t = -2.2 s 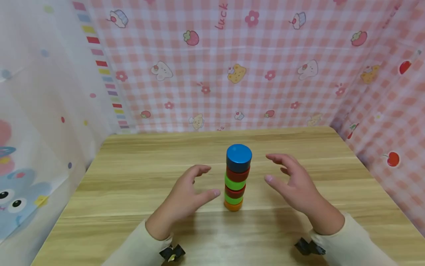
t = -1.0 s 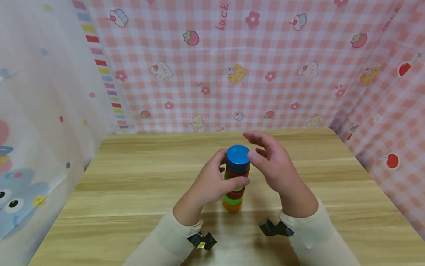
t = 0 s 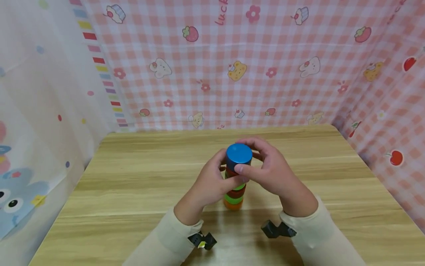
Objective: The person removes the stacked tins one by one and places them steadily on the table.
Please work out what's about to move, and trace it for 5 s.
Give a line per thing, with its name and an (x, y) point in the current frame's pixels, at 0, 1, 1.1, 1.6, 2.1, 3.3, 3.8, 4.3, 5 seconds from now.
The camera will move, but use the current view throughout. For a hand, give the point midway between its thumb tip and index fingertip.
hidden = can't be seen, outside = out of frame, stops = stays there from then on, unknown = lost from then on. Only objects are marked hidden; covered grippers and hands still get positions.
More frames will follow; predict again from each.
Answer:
blue round tin: (239, 157) (247, 149) (250, 147) (257, 140) (257, 139) (254, 148) (253, 152) (251, 155) (251, 158)
right hand: (234, 153) (242, 145) (245, 143) (252, 136) (252, 135) (250, 144) (248, 148) (247, 151) (247, 155)

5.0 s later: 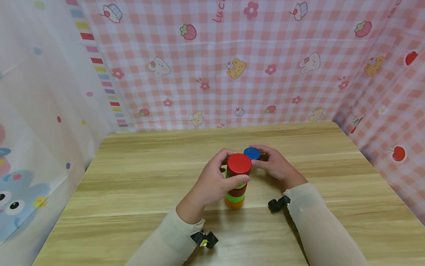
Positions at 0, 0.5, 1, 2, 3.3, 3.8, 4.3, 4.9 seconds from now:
right hand: (247, 153) (246, 155) (245, 157) (247, 159) (249, 151) (250, 145) (247, 139) (239, 150)

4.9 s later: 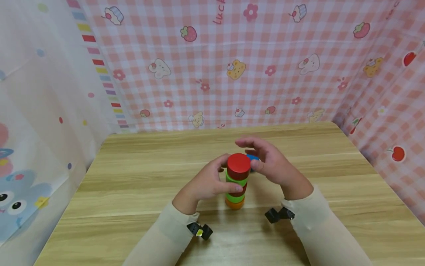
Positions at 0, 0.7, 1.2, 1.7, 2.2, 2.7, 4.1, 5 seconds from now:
red round tin: (238, 166) (239, 166) (240, 165) (243, 160) (251, 154) (258, 148) (272, 145) (273, 151)
right hand: (239, 150) (232, 163) (232, 163) (236, 157) (242, 151) (250, 146) (265, 142) (266, 147)

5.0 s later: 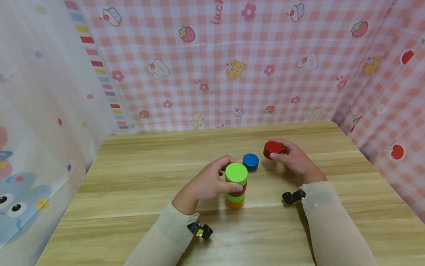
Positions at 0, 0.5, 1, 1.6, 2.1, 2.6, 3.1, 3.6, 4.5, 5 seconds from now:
red round tin: (273, 151) (272, 153) (270, 156) stops
right hand: (266, 147) (266, 150) (264, 153) (263, 157) (265, 158) (264, 153) (267, 144) (266, 136) (247, 145) (238, 158)

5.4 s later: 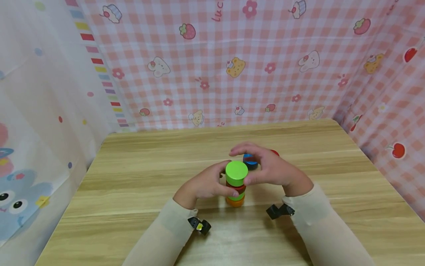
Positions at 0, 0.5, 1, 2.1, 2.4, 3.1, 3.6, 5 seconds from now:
green round tin: (236, 173) (236, 173) (237, 173) (249, 160) (255, 156) (261, 151) (268, 147) (288, 148)
right hand: (235, 165) (231, 171) (230, 172) (242, 159) (247, 154) (254, 149) (261, 146) (280, 144)

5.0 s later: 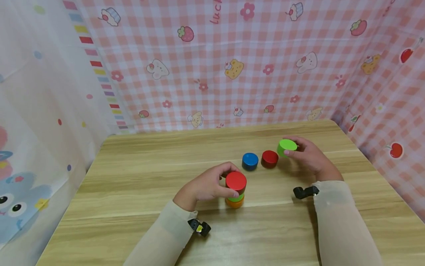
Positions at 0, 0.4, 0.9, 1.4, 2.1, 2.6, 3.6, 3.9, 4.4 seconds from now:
green round tin: (287, 149) (290, 148) (293, 150) (291, 153) (289, 156) (290, 156) (289, 157) (289, 157) hidden
right hand: (279, 145) (282, 145) (284, 147) (283, 150) (280, 154) (281, 155) (282, 134) (275, 132) (256, 144)

